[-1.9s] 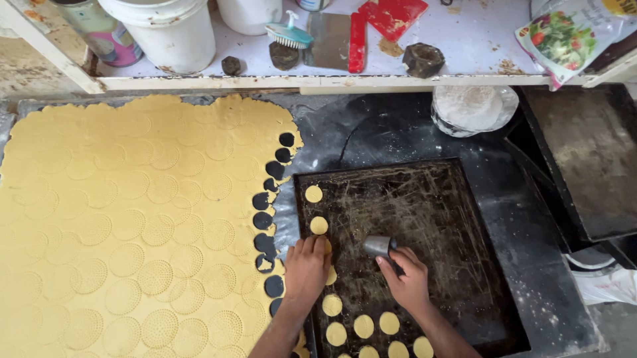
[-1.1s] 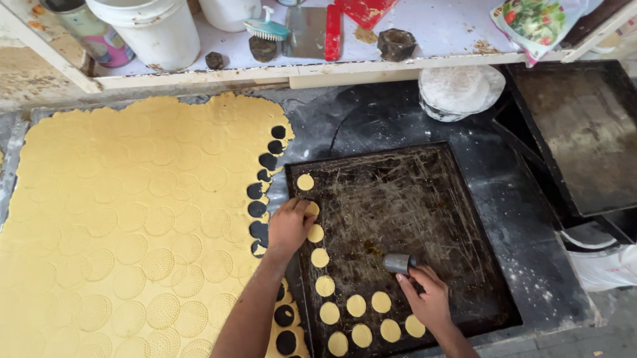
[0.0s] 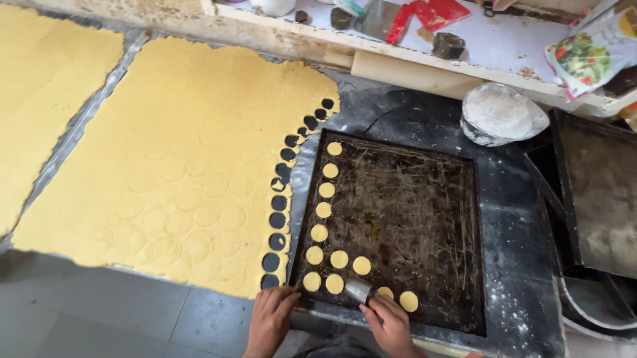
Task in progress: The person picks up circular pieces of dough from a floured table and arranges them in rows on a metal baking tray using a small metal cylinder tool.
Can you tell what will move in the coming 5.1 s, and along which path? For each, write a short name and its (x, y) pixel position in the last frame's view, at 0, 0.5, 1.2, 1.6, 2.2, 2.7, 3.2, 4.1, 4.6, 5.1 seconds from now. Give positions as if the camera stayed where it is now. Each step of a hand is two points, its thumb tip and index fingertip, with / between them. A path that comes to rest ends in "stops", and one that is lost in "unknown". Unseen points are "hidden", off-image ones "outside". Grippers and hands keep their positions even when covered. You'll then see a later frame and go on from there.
small metal cylinder cutter: (358, 290) (304, 280) (254, 282) (267, 266) (299, 258) (255, 265) (297, 251) (450, 289) (414, 261) (402, 250)
round yellow dough piece: hidden hidden hidden (253, 284) (255, 293) (236, 295) (231, 268) (392, 265) (408, 279) (400, 277)
round yellow dough piece: hidden hidden hidden hidden hidden hidden (289, 258) (384, 274) (386, 277) (376, 273)
left hand: (288, 307)/(296, 293) (232, 292)/(234, 293) (203, 293)/(257, 295) (207, 289)/(261, 290) (255, 295)/(255, 303) (237, 301)/(233, 303) (228, 274)/(228, 263) (390, 265)/(392, 253) (393, 291)/(399, 267) (379, 285)/(380, 266)
right hand: (364, 308)/(368, 301) (314, 298)/(317, 290) (255, 299)/(256, 293) (276, 259)/(273, 266) (306, 269)/(304, 266) (254, 280)/(258, 277) (309, 251)/(304, 257) (444, 299)/(451, 294) (404, 290)/(419, 270) (398, 275)/(409, 261)

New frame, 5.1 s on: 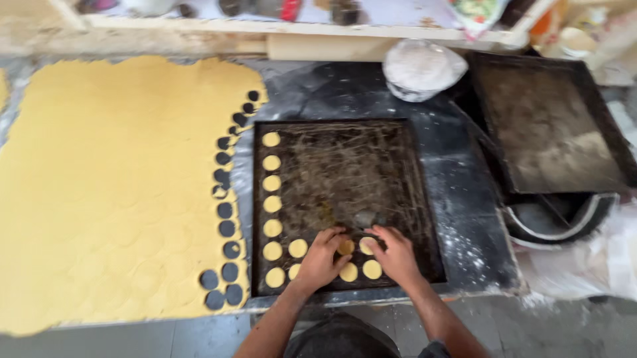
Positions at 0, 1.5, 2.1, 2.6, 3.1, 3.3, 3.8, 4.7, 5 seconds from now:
small metal cylinder cutter: (365, 219) (336, 258) (431, 270) (240, 243) (230, 231) (257, 235) (422, 256) (237, 223) (221, 213)
round yellow dough piece: hidden (324, 263) (406, 272) stops
round yellow dough piece: hidden hidden hidden hidden hidden (250, 245) (300, 244) (398, 244) (398, 244)
left hand: (348, 257)/(346, 238) (273, 245)/(270, 236) (298, 251)/(297, 242) (185, 264)/(190, 257) (180, 268)/(185, 260) (210, 253)/(214, 247) (319, 247)/(321, 241) (193, 266)/(194, 259) (189, 267)/(191, 261)
right hand: (365, 243)/(373, 227) (350, 262)/(343, 264) (426, 282)/(431, 276) (246, 256)/(248, 249) (230, 235)/(234, 241) (266, 229)/(264, 237) (419, 271)/(418, 265) (241, 236)/(245, 229) (220, 225)/(225, 223)

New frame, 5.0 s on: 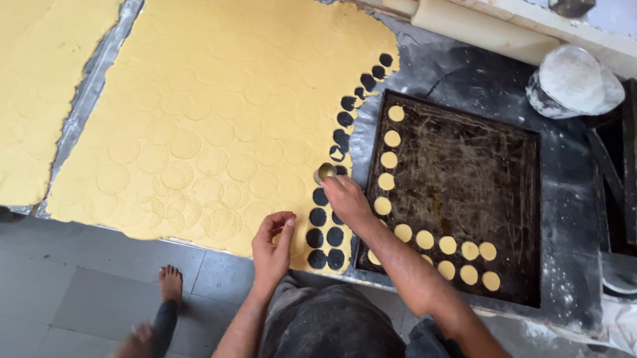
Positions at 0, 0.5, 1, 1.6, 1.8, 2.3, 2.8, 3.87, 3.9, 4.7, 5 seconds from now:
small metal cylinder cutter: (325, 174) (373, 209) (547, 292) (520, 263) (498, 239) (487, 235) (374, 200) (399, 216) (411, 221) (476, 229) (362, 180)
round yellow dough piece: (488, 251) (488, 251) (488, 251) (488, 251) (488, 251) (490, 254) (508, 263) stops
round yellow dough piece: hidden (365, 214) (441, 247) (534, 287) (534, 288) (534, 291) stops
round yellow dough piece: hidden hidden hidden hidden hidden hidden hidden (386, 214) (396, 220) (532, 263) (532, 263)
left hand: (290, 222)/(290, 216) (336, 208)/(336, 202) (470, 264)/(470, 254) (472, 288)/(483, 270) (478, 282)/(482, 270) (434, 266)/(430, 253) (343, 232)/(335, 223) (346, 221)/(342, 210) (353, 223)/(349, 211) (351, 217)/(347, 208) (322, 226)/(318, 218)
right hand: (322, 186)/(328, 185) (388, 208)/(384, 213) (540, 307)/(550, 307) (505, 283)/(522, 270) (489, 264)/(505, 247) (482, 257)/(496, 243) (379, 216)/(381, 209) (417, 218)/(408, 225) (428, 228)/(419, 234) (473, 240)/(482, 240) (368, 193)/(370, 187)

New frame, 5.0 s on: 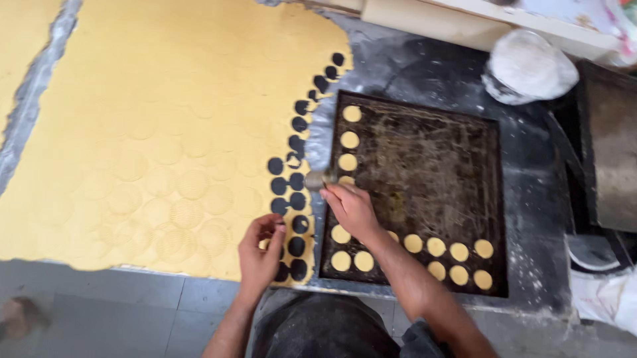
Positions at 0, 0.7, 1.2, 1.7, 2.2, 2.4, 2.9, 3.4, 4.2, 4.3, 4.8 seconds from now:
small metal cylinder cutter: (318, 180) (310, 141) (374, 213) (361, 194) (297, 137) (290, 128) (368, 163) (411, 208) (360, 152) (332, 138) (291, 111)
round yellow dough piece: hidden (300, 149) (332, 179) (365, 209) stops
round yellow dough piece: hidden hidden hidden hidden hidden hidden (355, 166) (384, 213) stops
left hand: (281, 227)/(278, 220) (288, 224)/(283, 213) (342, 227)/(340, 216) (336, 230)/(332, 217) (291, 222)/(287, 210) (279, 218)/(275, 207) (306, 216)/(303, 205) (358, 218)/(359, 204) (361, 213)/(357, 194) (342, 204)/(338, 190) (269, 197)/(270, 195)
right hand: (325, 192)/(327, 186) (319, 139)/(314, 144) (382, 229)/(388, 225) (359, 216)/(372, 196) (298, 148)/(300, 145) (286, 138)/(292, 138) (379, 167)/(370, 169) (407, 221)/(413, 214) (364, 168)/(365, 160) (335, 152)/(338, 145) (285, 116)/(291, 119)

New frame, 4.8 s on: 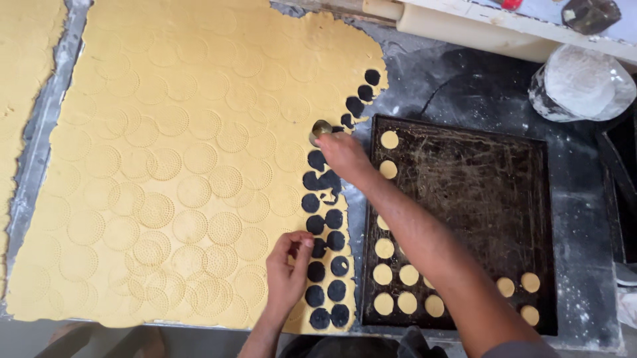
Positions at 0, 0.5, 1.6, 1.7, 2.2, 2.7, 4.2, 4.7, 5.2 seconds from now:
small metal cylinder cutter: (320, 132) (422, 192) (367, 161) (345, 145) (321, 109) (480, 206) (354, 135) (330, 96) (462, 198)
round yellow dough piece: hidden (419, 199) (484, 248) stops
round yellow dough piece: hidden hidden hidden hidden hidden (468, 204) (474, 243) stops
left hand: (309, 239)/(309, 235) (354, 246)/(353, 240) (371, 234)/(367, 230) (358, 229)/(351, 223) (339, 233)/(333, 220) (411, 245)/(408, 233) (361, 229)/(353, 212) (335, 219)/(328, 204) (402, 236)/(395, 215)
right hand: (315, 138)/(321, 141) (443, 192)/(432, 197) (371, 175)/(371, 173) (348, 157)/(350, 153) (328, 112)/(324, 113) (484, 220)/(477, 216) (356, 150)/(360, 144) (332, 96)/(335, 103) (473, 206)/(464, 205)

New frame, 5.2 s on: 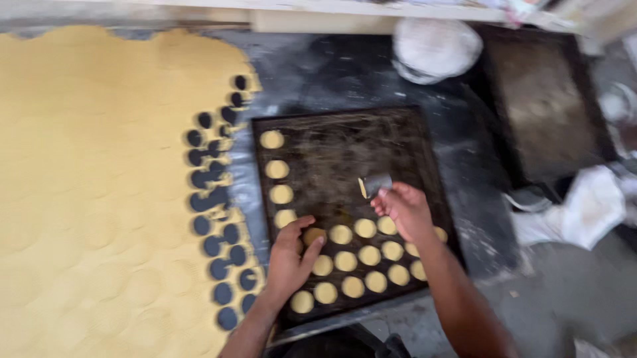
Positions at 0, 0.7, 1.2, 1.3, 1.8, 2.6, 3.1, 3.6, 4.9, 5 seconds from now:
small metal cylinder cutter: (376, 184) (417, 201) (351, 177) (304, 162) (231, 94) (330, 214) (277, 121) (240, 82) (331, 153) (326, 156)
round yellow dough piece: (362, 187) (422, 216) stops
left hand: (321, 237)/(311, 218) (388, 234)/(386, 212) (333, 239)/(322, 218) (309, 227)/(296, 208) (264, 212)/(252, 193) (299, 215)/(292, 191) (324, 219)/(325, 201) (278, 213)/(267, 186) (317, 183)/(316, 160) (316, 185)/(315, 162)
right hand: (387, 189)/(379, 190) (414, 224)/(427, 206) (360, 191)/(363, 184) (316, 175)/(318, 168) (229, 104)/(234, 101) (338, 229)/(341, 223) (284, 137)/(291, 131) (236, 90)/(244, 89) (331, 176)/(331, 159) (331, 175)/(333, 159)

